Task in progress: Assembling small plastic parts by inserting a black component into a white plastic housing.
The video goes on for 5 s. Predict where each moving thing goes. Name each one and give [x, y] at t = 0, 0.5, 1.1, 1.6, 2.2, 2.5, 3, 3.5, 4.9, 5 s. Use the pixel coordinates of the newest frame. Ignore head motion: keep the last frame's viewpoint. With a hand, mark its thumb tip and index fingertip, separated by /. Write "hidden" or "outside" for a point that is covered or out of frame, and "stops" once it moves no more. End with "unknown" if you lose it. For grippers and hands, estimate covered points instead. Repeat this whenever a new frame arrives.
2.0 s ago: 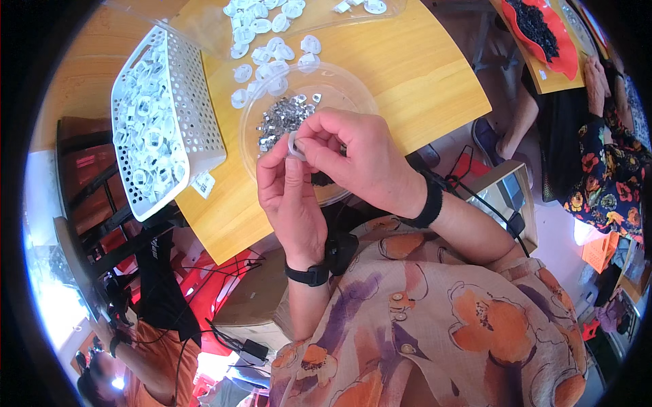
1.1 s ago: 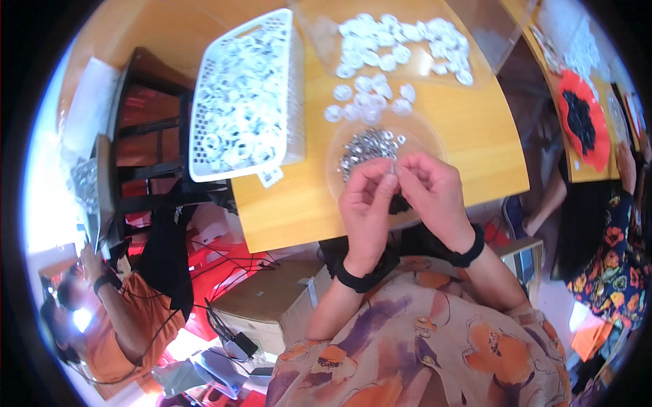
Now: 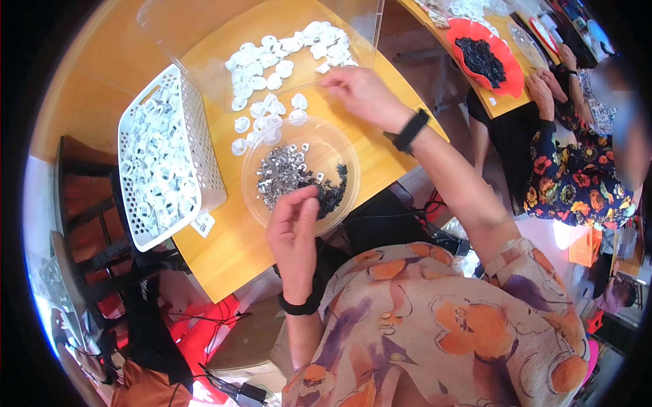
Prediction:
white round plastic housing: hidden [319, 97] [275, 183] [275, 192] [325, 172] [300, 191] [317, 195] [304, 199] [295, 182] [297, 185]
small silver metal clip: hidden hidden hidden hidden hidden [305, 167] [309, 172] [302, 168] [296, 182] [298, 184]
left hand: [307, 202]/[308, 193] [312, 198]/[308, 182] [270, 195]/[267, 175] [268, 205]/[261, 181] [316, 178]/[312, 152] [288, 188]/[292, 174] [304, 179]/[309, 176] [288, 185]/[292, 183] [280, 189]/[291, 167] [277, 190]/[286, 167]
right hand: [332, 89]/[326, 85] [321, 98]/[317, 91] [317, 151]/[318, 154] [335, 153]/[339, 155] [324, 168]/[321, 165] [315, 166]/[316, 162] [321, 170]/[318, 166] [313, 169]/[318, 163] [318, 192]/[312, 187] [316, 189]/[313, 183]

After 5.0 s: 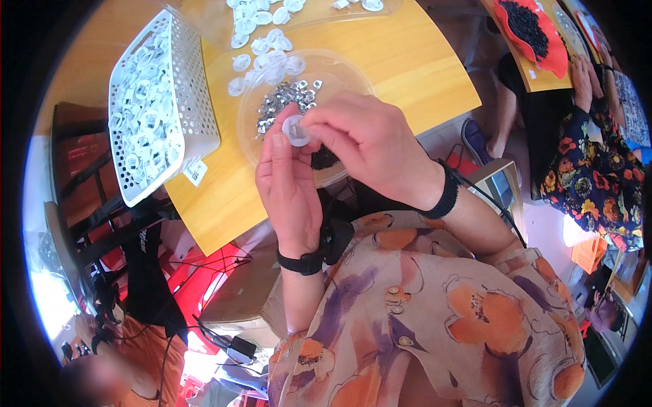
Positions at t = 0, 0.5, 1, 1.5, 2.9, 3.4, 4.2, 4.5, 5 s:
white round plastic housing: [296, 130] [294, 128] [287, 127] [288, 133] [280, 141] [277, 143] [298, 140] [307, 133] [289, 136]
small silver metal clip: [297, 130] [294, 128] [287, 127] [288, 133] [280, 141] [278, 143] hidden hidden hidden
left hand: [272, 135]/[287, 109] [274, 137]/[283, 109] [277, 137]/[277, 105] [278, 138]/[281, 110] [261, 147]/[271, 120] [258, 148]/[271, 120] [277, 136]/[295, 118] [286, 123]/[302, 110] [307, 116]/[304, 114]
right hand: [319, 137]/[316, 130] [299, 125]/[299, 121] [300, 125]/[299, 122] [304, 128]/[301, 125] [344, 93]/[346, 94] [345, 82]/[348, 87] [320, 122]/[321, 118] [321, 109]/[324, 106] [387, 72]/[392, 73]

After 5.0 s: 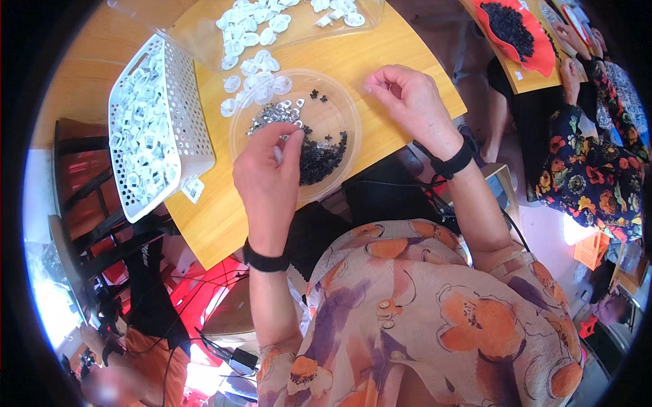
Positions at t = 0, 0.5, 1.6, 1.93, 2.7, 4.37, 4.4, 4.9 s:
white round plastic housing: [278, 154] hidden hidden hidden hidden hidden hidden [301, 176]
small black plastic insert: hidden hidden hidden hidden [310, 128] [312, 146] [312, 146] [313, 140]
left hand: [294, 134]/[291, 131] [325, 133]/[318, 123] [327, 132]/[325, 128] [330, 133]/[323, 129] [296, 133]/[311, 136] [300, 143]/[311, 144] [302, 143]/[313, 145] [298, 137]/[316, 136]
right hand: [371, 86]/[376, 86] [374, 107]/[380, 106] [369, 109]/[372, 104] [368, 109]/[373, 106] [340, 129]/[344, 119] [326, 145]/[326, 137] [327, 146]/[327, 137] [328, 142]/[329, 132]

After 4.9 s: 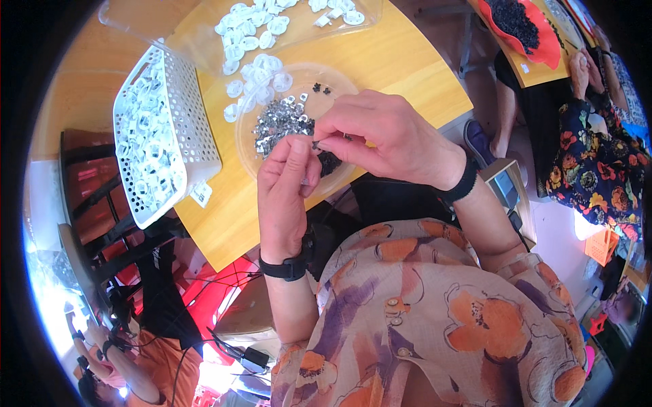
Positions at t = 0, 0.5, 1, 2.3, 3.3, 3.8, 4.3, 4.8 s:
white round plastic housing: [306, 180] [292, 153] [296, 153] [316, 157] [293, 156] [304, 146] stops
small black plastic insert: [315, 146] [312, 130] [307, 136] [312, 140] [308, 144] stops
left hand: [301, 141]/[319, 140] [263, 151]/[284, 128] [296, 147]/[303, 134] [302, 146]/[309, 135] [298, 148]/[308, 141] [291, 148]/[300, 122] [298, 156]/[299, 128] [295, 160]/[298, 133]
right hand: [330, 147]/[331, 136] [331, 133]/[329, 123] [325, 139]/[324, 131] [327, 147]/[322, 133] [325, 144]/[322, 135] [324, 152]/[324, 145] stops

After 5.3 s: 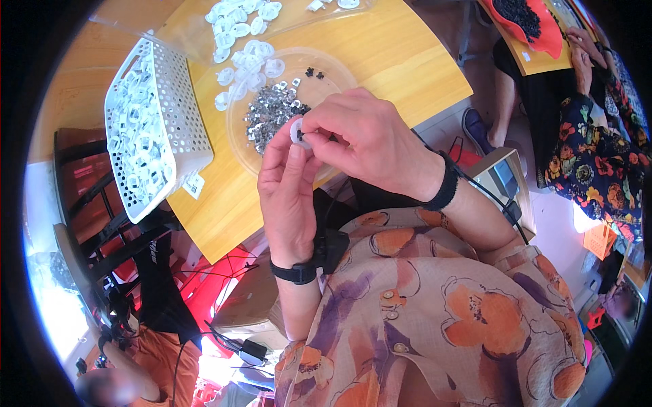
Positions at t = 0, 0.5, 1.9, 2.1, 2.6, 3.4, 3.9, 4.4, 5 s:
white round plastic housing: [301, 133] [299, 131] [293, 124] [293, 127] [286, 132] [275, 139] [283, 137] [296, 141] [300, 140]
small silver metal clip: hidden hidden hidden [293, 128] [286, 133] [275, 140] [283, 138] hidden hidden
small black plastic insert: [301, 134] [302, 131] [296, 127] [334, 79] [388, 72] stops
small black plastic insert: [320, 75] [320, 75] [320, 75] [320, 75] [320, 75] hidden hidden [281, 126] [286, 127]
left hand: [296, 146]/[294, 120] [297, 144]/[293, 122] [288, 136]/[288, 115] [284, 139]/[284, 115] [277, 143]/[277, 121] [259, 153]/[262, 123] [263, 150]/[268, 120] [270, 138]/[284, 123] [279, 132]/[288, 118]
right hand: [314, 138]/[314, 131] [316, 137]/[318, 132] [307, 134]/[314, 124] [349, 85]/[350, 83] [404, 69]/[403, 71] [325, 71]/[324, 70] [315, 78]/[322, 80] [295, 122]/[287, 115] [303, 126]/[300, 120]

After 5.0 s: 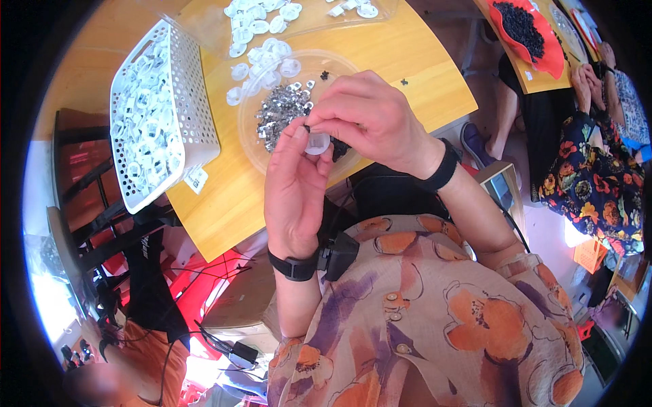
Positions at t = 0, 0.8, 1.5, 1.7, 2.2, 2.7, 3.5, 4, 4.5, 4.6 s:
white round plastic housing: [316, 141] [319, 144] [317, 130] [316, 130] [318, 132] [311, 124] [226, 127] hidden hidden hidden
white round plastic housing: [368, 11] [368, 11] [368, 11] [368, 11] [368, 11] [368, 11] [368, 11] [367, 10] [353, 13] [354, 13]
small black plastic insert: [307, 127] [315, 123] [326, 126] [325, 127] [324, 134] hidden hidden hidden hidden hidden
left hand: [295, 131]/[305, 119] [295, 129]/[306, 117] [289, 133]/[310, 108] [295, 133]/[309, 109] [301, 139]/[311, 116] [299, 138]/[306, 116] [212, 138]/[215, 120] [265, 146]/[274, 128] [288, 151]/[293, 136] [288, 149]/[293, 135]
right hand: [322, 128]/[320, 121] [329, 123]/[333, 118] [339, 129]/[348, 125] [338, 132]/[345, 126] [333, 136]/[339, 133] [330, 137]/[327, 129] [357, 93]/[351, 85] [372, 11]/[370, 2] [355, 10]/[357, 9] [354, 12]/[354, 10]

